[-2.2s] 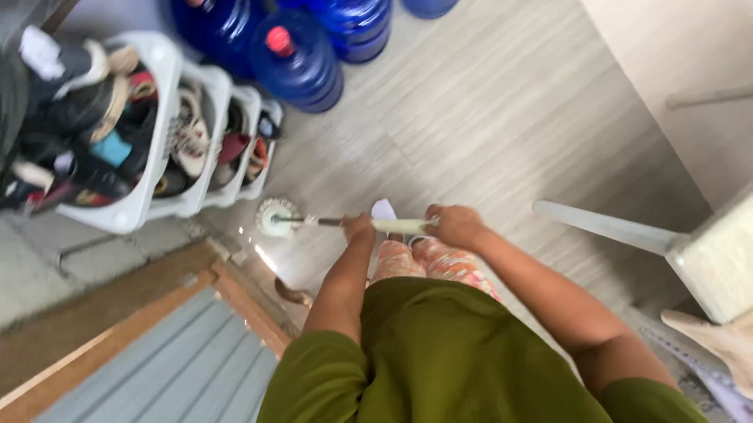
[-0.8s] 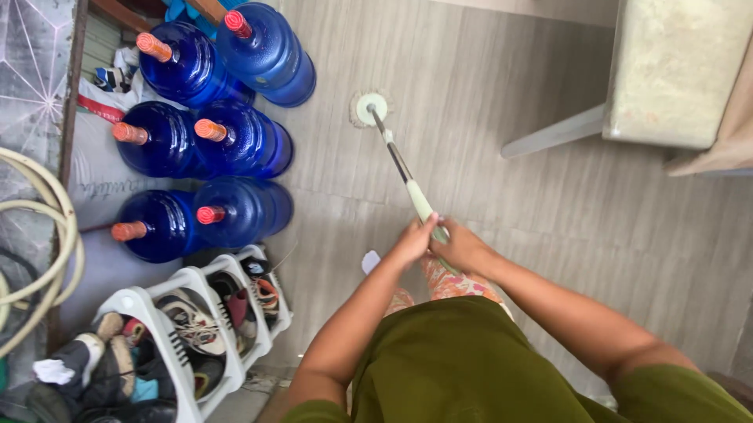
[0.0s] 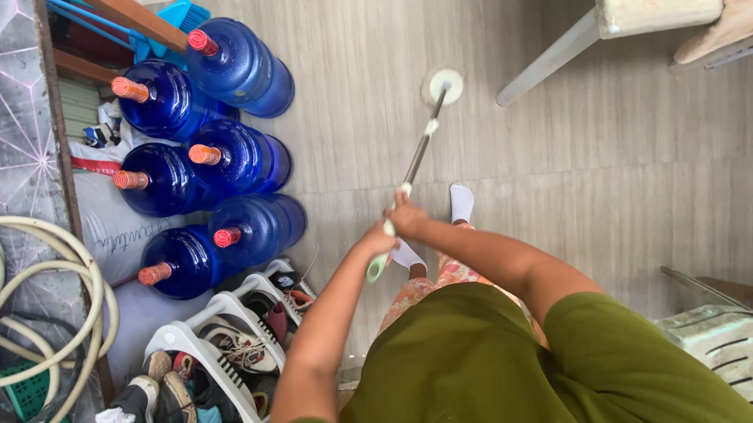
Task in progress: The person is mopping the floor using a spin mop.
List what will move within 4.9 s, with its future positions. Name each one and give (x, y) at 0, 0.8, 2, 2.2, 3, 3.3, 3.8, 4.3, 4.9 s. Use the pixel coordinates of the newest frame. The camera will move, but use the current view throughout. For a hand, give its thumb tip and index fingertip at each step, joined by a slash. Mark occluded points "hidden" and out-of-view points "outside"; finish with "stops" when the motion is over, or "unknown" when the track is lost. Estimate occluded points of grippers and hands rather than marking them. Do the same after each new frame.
spin mop with round white head: (418, 159) (403, 118) (465, 46) outside (490, 53) (458, 89) (425, 134) (516, 140) (587, 150)
left hand: (398, 245)/(396, 236) (374, 219)/(367, 187) (395, 151)/(403, 112) (417, 86)/(431, 45) (390, 123)/(414, 90) (364, 171)/(385, 131) (322, 224)/(343, 186) (420, 205)/(440, 171) (499, 234)/(519, 190)
right hand: (394, 229)/(385, 211) (378, 194)/(369, 179) (412, 142)/(405, 133) (428, 77)/(426, 73) (414, 108)/(409, 100) (383, 156)/(378, 148) (355, 208)/(345, 194) (438, 192)/(430, 175) (496, 221)/(495, 202)

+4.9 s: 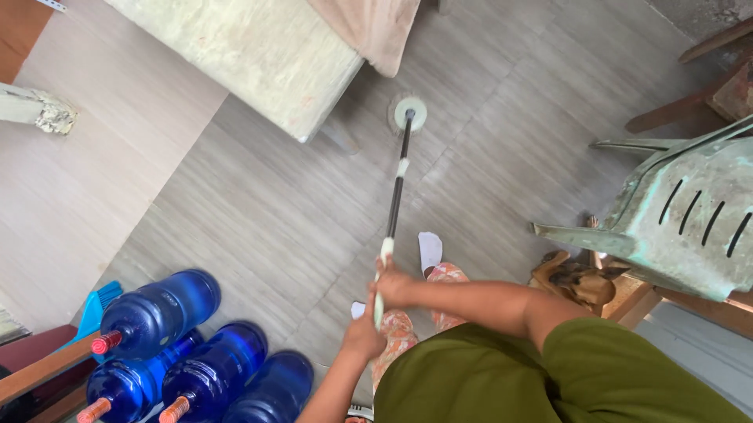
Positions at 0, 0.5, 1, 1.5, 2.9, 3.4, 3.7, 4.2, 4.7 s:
spin mop with round white head: (397, 197) (421, 175) (464, 103) (391, 130) (456, 94) outside (523, 13) (552, 1) outside
left hand: (380, 335)/(368, 284) (386, 308)/(378, 250) (407, 207)/(412, 165) (360, 253)/(349, 203) (423, 218)/(418, 166) (481, 93)/(477, 52) (504, 127)/(493, 83) (522, 112)/(514, 55) (524, 51)/(542, 8)
right hand: (382, 309)/(373, 289) (387, 267)/(384, 258) (411, 192)/(407, 179) (360, 234)/(349, 223) (412, 182)/(439, 165) (474, 79)/(468, 74) (488, 111)/(479, 106) (493, 83)/(509, 72) (527, 40)/(522, 37)

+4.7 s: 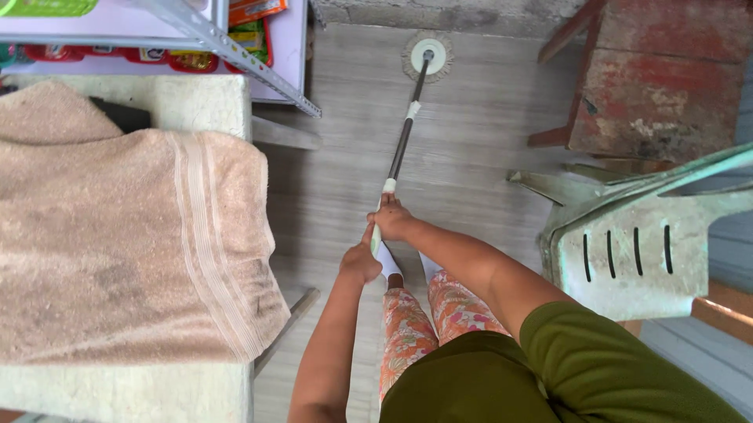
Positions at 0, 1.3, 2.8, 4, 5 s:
spin mop with round white head: (402, 143) (490, 147) (493, 133) (495, 156) (481, 270)
worn green plastic chair: (629, 241) (629, 241) (629, 241) (596, 349) (597, 378)
left hand: (372, 274)/(367, 221) (406, 226)/(429, 182) (415, 219)/(429, 179) (406, 241)/(420, 199) (412, 341)/(420, 295)
right hand: (376, 230)/(372, 222) (422, 203)/(422, 188) (427, 193)/(428, 179) (514, 342)/(518, 338) (604, 391)/(607, 387)

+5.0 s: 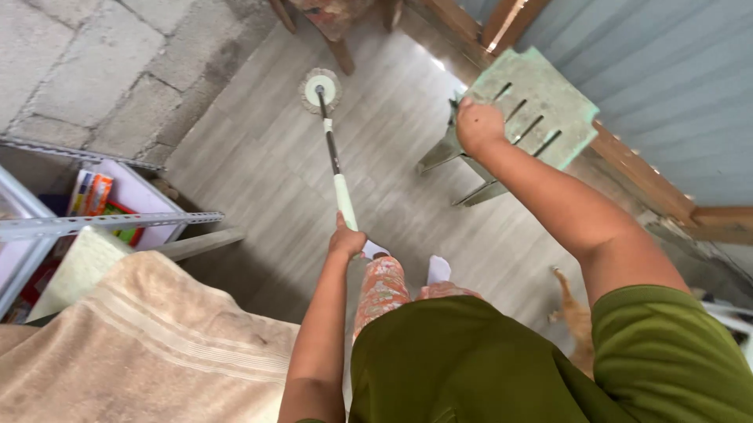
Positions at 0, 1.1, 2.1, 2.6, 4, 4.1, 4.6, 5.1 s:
spin mop with round white head: (333, 150) (423, 213) (548, 296) (539, 294) (515, 278) (503, 264) (505, 230) (481, 101)
worn green plastic chair: (518, 123) (642, 224) (723, 276) (742, 294) (703, 272) stops
left hand: (358, 238)/(332, 211) (456, 285)/(419, 257) (582, 358)/(550, 333) (585, 357)/(546, 332) (556, 330)/(558, 311) (538, 309)/(541, 294) (536, 282)/(533, 255) (500, 182)/(501, 145)
right hand: (468, 112)/(470, 110) (730, 336)/(733, 306) outside (747, 412)/(750, 407) (607, 389)/(595, 360) (585, 365)/(576, 341) (576, 333)/(569, 304) (511, 174)/(510, 164)

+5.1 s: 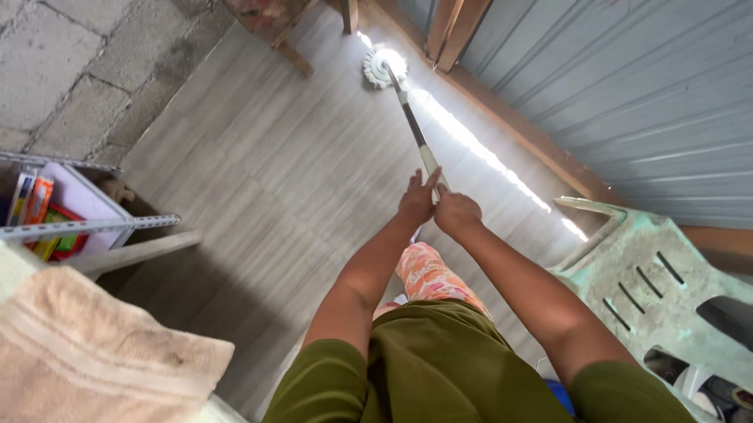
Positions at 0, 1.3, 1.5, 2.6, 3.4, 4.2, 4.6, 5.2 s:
spin mop with round white head: (413, 125) (345, 66) (365, 93) (452, 171) (486, 228) (473, 286) (485, 214) (429, 154)
left hand: (438, 207)/(439, 169) (363, 130)/(371, 114) (392, 165)/(399, 149) (433, 228)/(446, 217) (451, 274)/(473, 262) (440, 343)/(458, 325) (468, 264)/(478, 256) (439, 208)/(448, 195)
right hand: (437, 204)/(440, 192) (368, 144)/(365, 130) (388, 181)/(394, 161) (424, 251)/(432, 242) (452, 310)/(456, 305) (443, 418)/(460, 379) (479, 325)/(484, 293) (457, 255)/(454, 225)

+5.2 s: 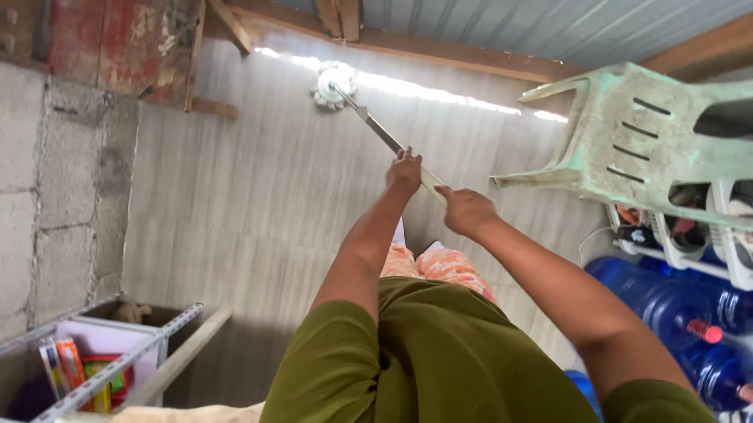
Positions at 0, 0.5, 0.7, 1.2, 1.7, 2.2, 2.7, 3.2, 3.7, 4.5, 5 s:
spin mop with round white head: (382, 133) (369, 184) (359, 182) (380, 227) (429, 283) (418, 333) (461, 247) (436, 341) (492, 251) (519, 298) (559, 229)
left hand: (419, 173)/(421, 157) (419, 197)/(417, 193) (404, 194)/(402, 182) (423, 225)/(420, 213) (483, 267)/(477, 258) (469, 317)/(461, 306) (502, 260)/(504, 253) (481, 331)/(478, 319) (530, 250)/(525, 243) (555, 289)/(550, 277) (590, 238)/(591, 227)
right hand: (456, 212)/(439, 185) (471, 240)/(442, 219) (458, 231)/(429, 214) (489, 254)/(457, 243) (558, 302)/(518, 288) (526, 363)/(499, 341) (538, 321)/(534, 296) (541, 384)/(523, 357) (598, 306)/(584, 282) (638, 318)/(613, 295) (658, 295)/(644, 263)

